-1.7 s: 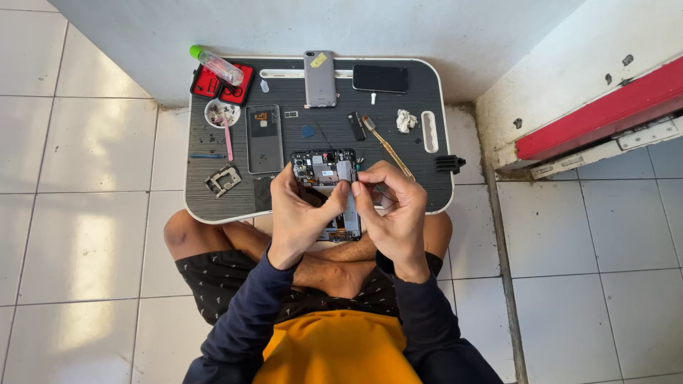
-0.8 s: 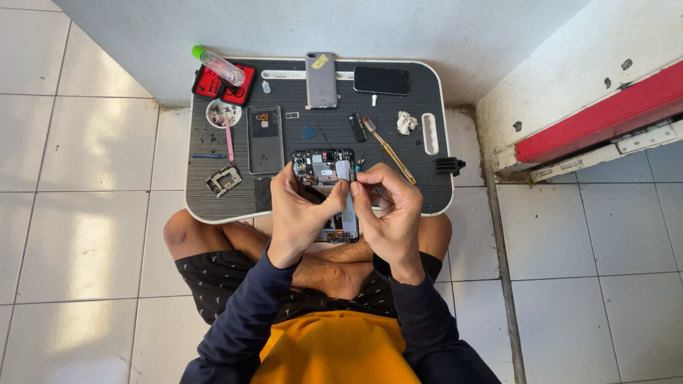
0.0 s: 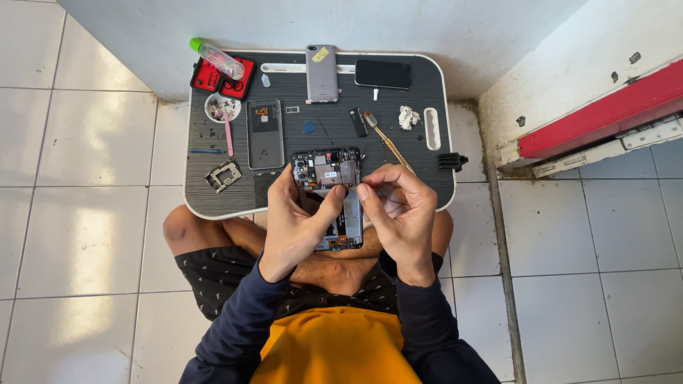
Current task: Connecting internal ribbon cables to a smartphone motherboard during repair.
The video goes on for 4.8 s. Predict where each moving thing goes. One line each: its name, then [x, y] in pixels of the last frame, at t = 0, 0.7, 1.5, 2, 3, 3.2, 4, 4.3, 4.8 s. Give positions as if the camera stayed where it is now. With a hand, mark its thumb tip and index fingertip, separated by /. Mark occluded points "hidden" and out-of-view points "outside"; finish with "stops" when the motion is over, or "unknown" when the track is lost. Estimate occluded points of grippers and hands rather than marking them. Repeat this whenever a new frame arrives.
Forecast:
opened smartphone with exposed motherboard: [329, 197] [329, 202] [328, 201] [326, 199] [320, 194] [319, 193] [316, 180] stops
left hand: [341, 185]/[335, 171] [340, 192]/[336, 177] [342, 191]/[336, 176] [345, 189]/[334, 174] [338, 181]/[325, 167] [338, 177]/[325, 164] [334, 164]/[320, 152] [332, 163]/[319, 153] [329, 159]/[319, 150]
right hand: [361, 187]/[363, 186] [366, 193]/[366, 199] [358, 193]/[362, 198] [356, 192]/[359, 197] [354, 187]/[356, 191] [354, 181]/[352, 184] [354, 172]/[350, 170] [355, 168]/[348, 167] [348, 173]/[340, 164]

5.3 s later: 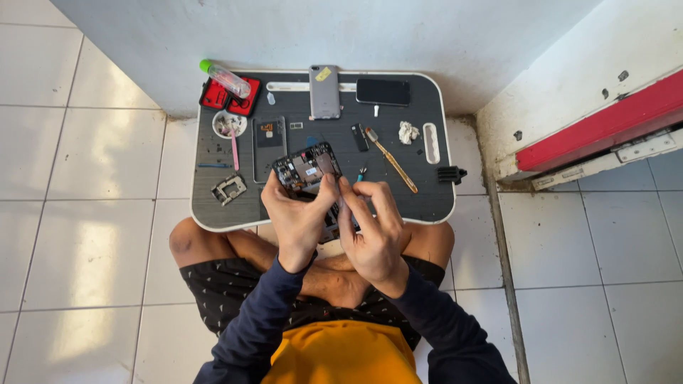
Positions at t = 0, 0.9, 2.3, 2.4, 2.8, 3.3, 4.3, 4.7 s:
opened smartphone with exposed motherboard: [317, 192] [319, 193] [301, 174] [299, 175] [295, 174] [302, 175] [306, 176] [308, 177]
left hand: [330, 176]/[315, 166] [339, 171]/[321, 162] [319, 149]/[296, 145] [319, 150]/[295, 147] [311, 149]/[296, 149] [319, 152]/[301, 150] [325, 154]/[306, 151] [327, 154]/[308, 151]
right hand: [344, 193]/[338, 181] [345, 196]/[339, 185] [353, 210]/[351, 209] [350, 214]/[347, 211] [354, 218]/[359, 215] [364, 213]/[363, 217] [369, 219]/[365, 225] [363, 217]/[366, 218]

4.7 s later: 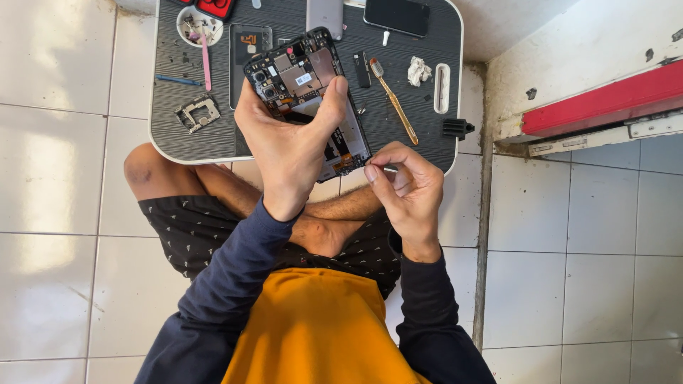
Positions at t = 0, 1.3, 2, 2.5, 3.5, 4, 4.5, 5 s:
opened smartphone with exposed motherboard: [309, 106] [310, 104] [315, 103] [313, 101] [325, 95] [322, 93] [327, 97] [331, 102]
left hand: [339, 77]/[313, 68] [337, 76]/[310, 68] [340, 73]/[314, 71] [336, 71]/[314, 66] [360, 61]/[326, 50] [354, 62]/[321, 43] [362, 66]/[328, 49] [368, 73]/[337, 57]
right hand: [368, 166]/[371, 168] [367, 160]/[367, 161] [365, 159]/[369, 157] [363, 155]/[380, 142] [378, 161]/[382, 143] [386, 164]/[381, 145] [388, 166]/[380, 144] [381, 162]/[378, 147]

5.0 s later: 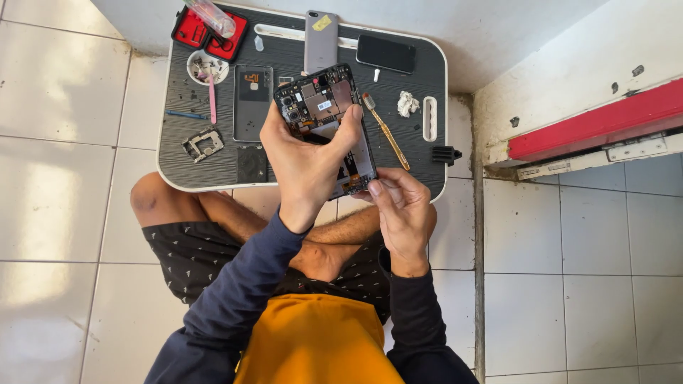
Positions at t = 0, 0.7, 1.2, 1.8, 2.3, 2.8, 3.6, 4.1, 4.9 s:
opened smartphone with exposed motherboard: [327, 132] [334, 134] [338, 138] [344, 140] [346, 142] [351, 143] [353, 139] stops
left hand: [358, 108]/[331, 95] [363, 107]/[341, 96] [368, 112]/[345, 101] [375, 116]/[355, 103] [378, 118]/[360, 107] [386, 121]/[364, 111] [389, 118]/[366, 105] [388, 116]/[366, 104] [386, 112]/[362, 105]
right hand: [374, 185]/[371, 172] [378, 188]/[375, 183] [381, 195]/[379, 185] [384, 196]/[376, 187] [386, 197]/[375, 192] [385, 202]/[379, 203] [390, 194]/[381, 188] [387, 194]/[379, 188] [384, 188]/[380, 184]

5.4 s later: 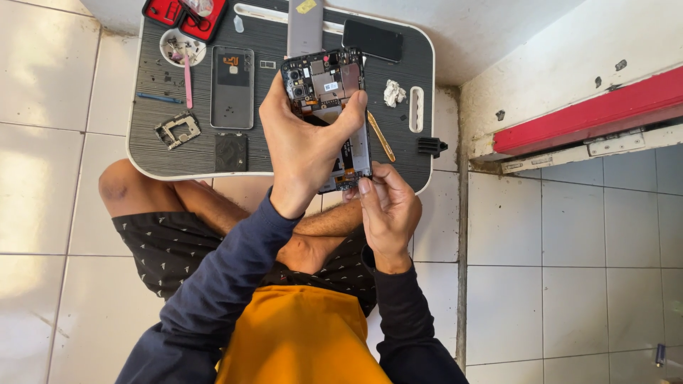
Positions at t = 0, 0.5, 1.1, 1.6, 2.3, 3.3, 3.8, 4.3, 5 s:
left hand: [360, 91]/[338, 77] [363, 93]/[339, 78] [361, 93]/[336, 79] [362, 94]/[336, 83] [365, 99]/[338, 84] [368, 96]/[343, 82] [369, 99]/[342, 79] stops
right hand: [363, 182]/[363, 172] [365, 180]/[363, 186] [366, 190]/[367, 176] [364, 182]/[360, 174] [364, 187]/[365, 180] [380, 188]/[372, 180] [378, 189]/[370, 183] [375, 186]/[371, 185] [370, 187]/[363, 190]

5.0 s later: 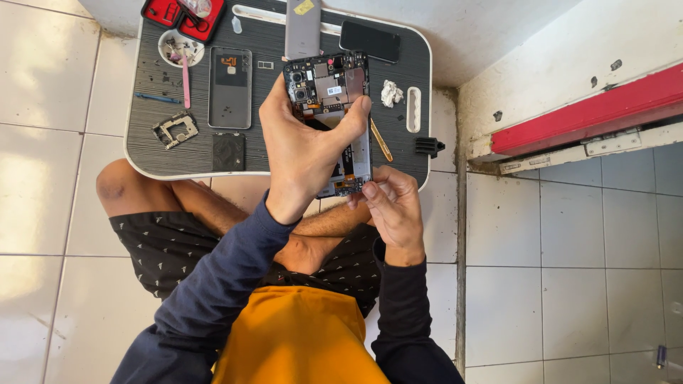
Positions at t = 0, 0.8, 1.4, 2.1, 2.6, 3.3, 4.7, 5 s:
left hand: [364, 99]/[340, 83] [364, 97]/[340, 87] [358, 95]/[332, 83] [356, 97]/[330, 87] [349, 89]/[327, 82] [351, 93]/[326, 85] [353, 94]/[328, 82] [353, 89]/[328, 79]
right hand: [366, 185]/[359, 189] [359, 183]/[358, 186] [362, 189]/[359, 190] [364, 184]/[362, 192] [362, 185]/[361, 184] [366, 190]/[363, 194] [369, 184]/[369, 172] [364, 178]/[377, 169]

